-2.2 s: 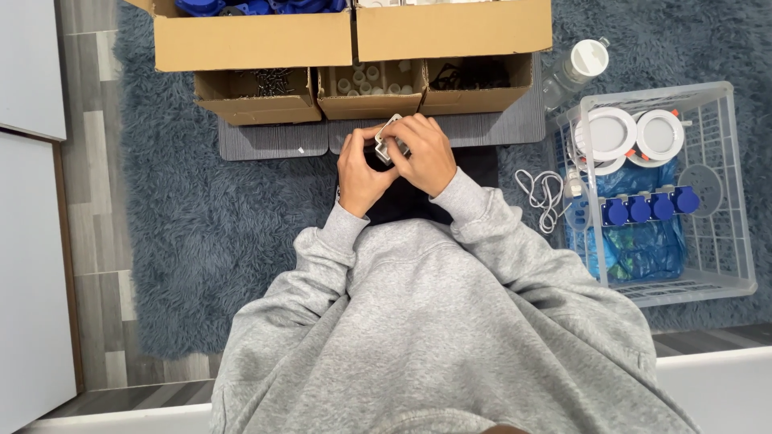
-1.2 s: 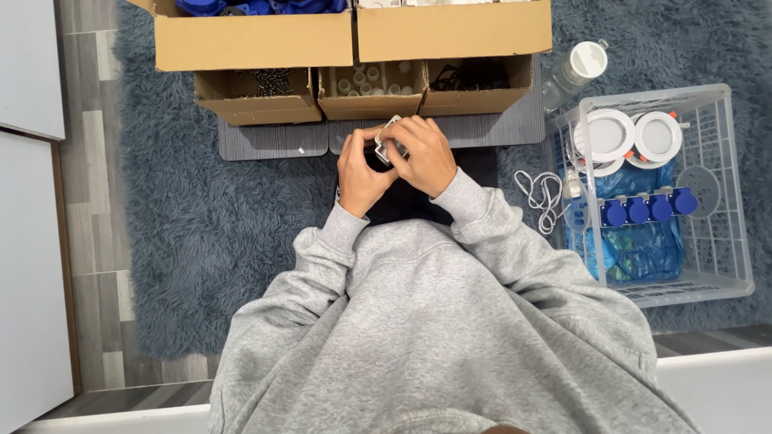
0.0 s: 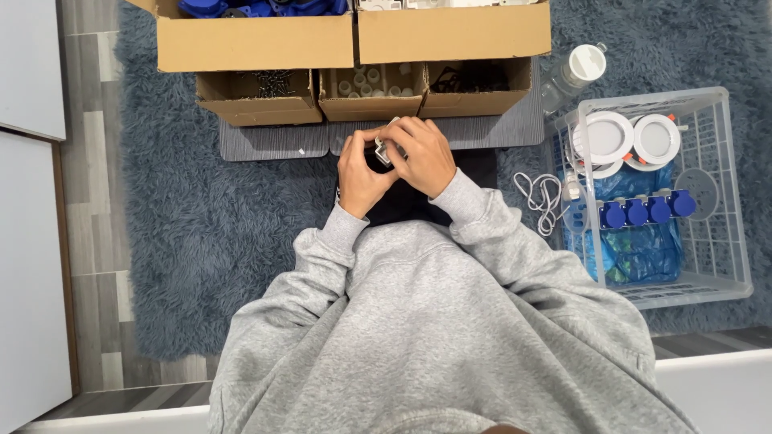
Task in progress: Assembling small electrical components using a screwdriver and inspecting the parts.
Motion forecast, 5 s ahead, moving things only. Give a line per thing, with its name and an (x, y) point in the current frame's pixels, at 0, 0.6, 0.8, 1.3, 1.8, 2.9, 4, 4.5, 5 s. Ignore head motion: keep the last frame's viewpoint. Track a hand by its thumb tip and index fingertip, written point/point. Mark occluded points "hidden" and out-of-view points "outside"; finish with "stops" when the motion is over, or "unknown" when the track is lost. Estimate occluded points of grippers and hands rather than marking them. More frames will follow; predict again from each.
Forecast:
white plastic socket housing: (388, 146) (388, 147) (389, 148) (389, 148) (390, 145) (384, 160) (398, 174) (397, 159) (402, 151)
left hand: (412, 162)/(380, 139) (412, 162)/(380, 139) (413, 163)/(380, 139) (412, 163)/(380, 140) (412, 162)/(382, 138) (383, 163)/(381, 141) (414, 200)/(402, 149) (407, 184)/(396, 144) (408, 168)/(399, 138)
right hand: (388, 140)/(381, 138) (388, 140)/(381, 138) (389, 138)/(383, 137) (389, 140)/(383, 138) (394, 143)/(389, 141) (444, 137)/(439, 136) (412, 161)/(413, 152) (398, 163)/(393, 158) (400, 157)/(395, 156)

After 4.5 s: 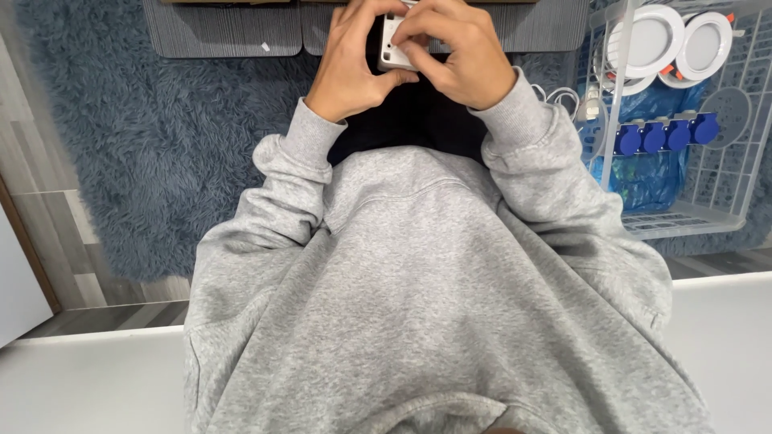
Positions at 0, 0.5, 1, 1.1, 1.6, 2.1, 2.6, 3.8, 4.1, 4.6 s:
white plastic socket housing: (404, 41) (412, 27) (417, 27) (417, 28) (415, 21) (416, 28) (414, 27) (420, 11) stops
left hand: (414, 79)/(403, 15) (417, 55)/(408, 6) (421, 54)/(413, 0) (422, 56)/outside (422, 51)/outside (422, 60)/(414, 2) (417, 59)/outside (424, 35)/outside (427, 42)/outside (425, 44)/outside
right hand: (405, 47)/(399, 38) (408, 38)/(401, 36) (412, 39)/(407, 36) (411, 36)/(407, 35) (412, 30)/(406, 31) (413, 36)/(411, 34) (414, 38)/(408, 33) (420, 21)/(414, 16) stops

